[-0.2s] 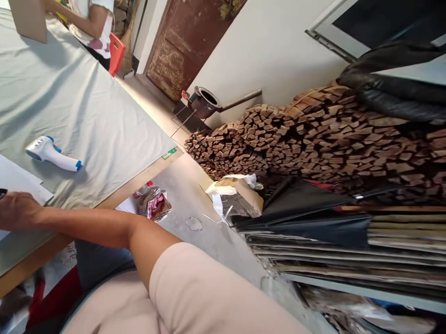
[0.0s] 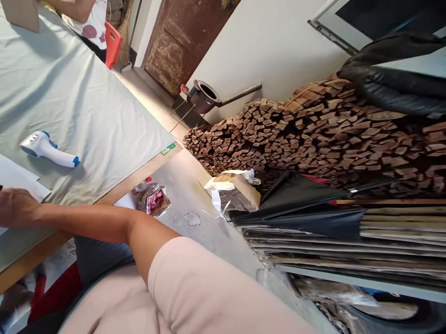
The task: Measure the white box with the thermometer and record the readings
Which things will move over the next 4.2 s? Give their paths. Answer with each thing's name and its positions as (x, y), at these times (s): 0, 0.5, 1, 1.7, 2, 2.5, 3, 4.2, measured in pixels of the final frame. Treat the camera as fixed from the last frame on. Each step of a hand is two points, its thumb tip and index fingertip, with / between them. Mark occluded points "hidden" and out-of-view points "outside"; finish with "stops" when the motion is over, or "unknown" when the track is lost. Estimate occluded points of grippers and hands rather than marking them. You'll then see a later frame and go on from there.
black pen: outside (3, 193) (9, 194) (19, 206) (17, 206) (14, 208) (12, 208) (4, 211)

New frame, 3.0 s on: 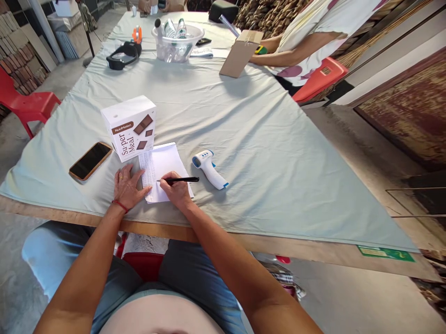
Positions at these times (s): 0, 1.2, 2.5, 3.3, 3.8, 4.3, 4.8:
white Super Meal box: (130, 128) (130, 128) (127, 131) (130, 139) (133, 143) (135, 145) (135, 146)
white and blue infrared thermometer: (209, 170) (209, 170) (209, 170) (175, 150) (151, 142) (150, 145) (147, 148)
black pen: (178, 179) (180, 179) (160, 188) stops
left hand: (149, 187)/(143, 172) (150, 187)/(143, 172) (131, 151)/(113, 137) (129, 151)/(125, 147) (130, 154)/(125, 148) (129, 155)/(125, 148) (131, 166)/(124, 149)
right hand: (161, 181)/(162, 182) (163, 180)/(164, 182) (174, 175)/(165, 164) (169, 152)/(162, 157) (145, 149)/(146, 156) (144, 154)/(146, 160) (141, 155)/(143, 161)

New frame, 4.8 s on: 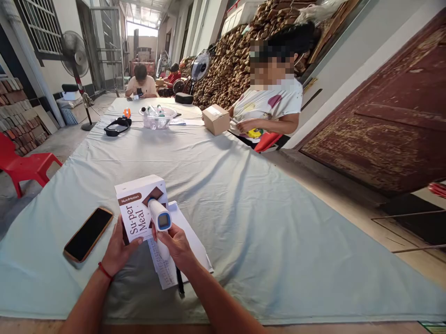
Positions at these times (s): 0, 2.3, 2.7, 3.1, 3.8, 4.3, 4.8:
white Super Meal box: (141, 208) (134, 192) (141, 194) stops
white and blue infrared thermometer: (161, 222) (206, 240) stops
black pen: (179, 278) (191, 251) (188, 251) (187, 253) (185, 250) stops
left hand: (141, 236)/(131, 214) (136, 223)/(115, 203) (134, 227)/(118, 206) (135, 227)/(124, 208) (153, 237)/(114, 209) (150, 231)/(111, 206) (139, 232)/(138, 225)
right hand: (156, 230)/(155, 233) (174, 248)/(172, 249) (172, 249)/(172, 250) (173, 251)/(172, 252) (174, 248)/(173, 250) stops

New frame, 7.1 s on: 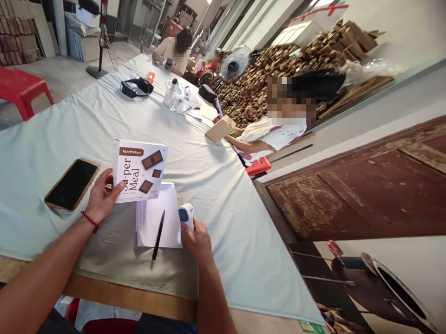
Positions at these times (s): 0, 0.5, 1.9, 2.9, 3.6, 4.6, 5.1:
white Super Meal box: (140, 171) (140, 171) (131, 163) (145, 168) stops
white and blue infrared thermometer: (187, 219) (154, 203) (193, 214) (191, 218) stops
black pen: (159, 235) (159, 235) (159, 235) (198, 236) (180, 234) stops
left hand: (126, 182)/(116, 170) (127, 185)/(118, 174) (128, 186)/(111, 162) (148, 219)/(152, 216) (143, 235)/(144, 232) stops
right hand: (181, 220)/(183, 223) (150, 207)/(147, 206) (183, 214)/(183, 214) (176, 226)/(178, 225) (158, 226)/(159, 229) stops

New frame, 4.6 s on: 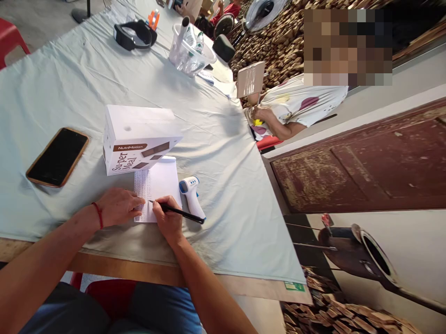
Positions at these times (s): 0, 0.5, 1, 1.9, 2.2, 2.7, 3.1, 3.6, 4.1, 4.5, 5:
white Super Meal box: (140, 139) (140, 139) (140, 139) (135, 141) (132, 144) (130, 141) (130, 142) (122, 131) (128, 135) (133, 138) (133, 138)
white and blue infrared thermometer: (192, 196) (192, 196) (192, 196) (191, 189) (198, 188) (143, 189) (144, 190) (199, 190) (190, 190) (192, 197) (192, 197)
black pen: (178, 211) (178, 212) (179, 212) (148, 208) (148, 208) (148, 208) (148, 208) (148, 208) (148, 208) (148, 208) (203, 206)
left hand: (138, 212)/(139, 209) (138, 212)/(140, 207) (138, 212)/(139, 208) (124, 167)/(109, 141) (117, 156)/(112, 150) (123, 165)/(114, 151) (123, 166)/(116, 151) (116, 161)/(89, 129) unknown
right hand: (156, 202)/(156, 206) (156, 202)/(157, 205) (157, 202)/(157, 206) (184, 193)/(189, 190) (184, 189)/(174, 192) (150, 185)/(143, 193) (147, 185)/(141, 194) (180, 189)/(173, 192) (181, 192)/(184, 190) (161, 199)/(150, 192) (177, 203)/(177, 202)

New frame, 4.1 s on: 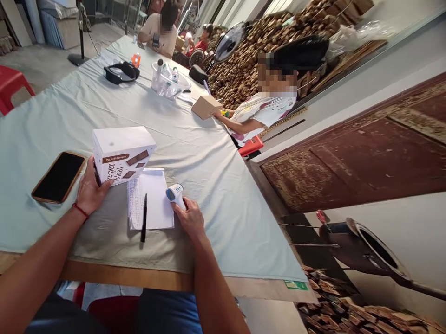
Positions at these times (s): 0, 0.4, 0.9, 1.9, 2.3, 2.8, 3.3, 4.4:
black pen: (144, 218) (144, 218) (190, 210) (167, 217) (167, 217) (166, 217) (168, 217) (144, 230)
right hand: (173, 201)/(177, 199) (155, 209)/(144, 202) (168, 210)/(168, 209) (149, 213)/(148, 215) (150, 213)/(149, 215) (151, 213)/(149, 215) (153, 213)/(152, 215) (173, 202)/(180, 198)

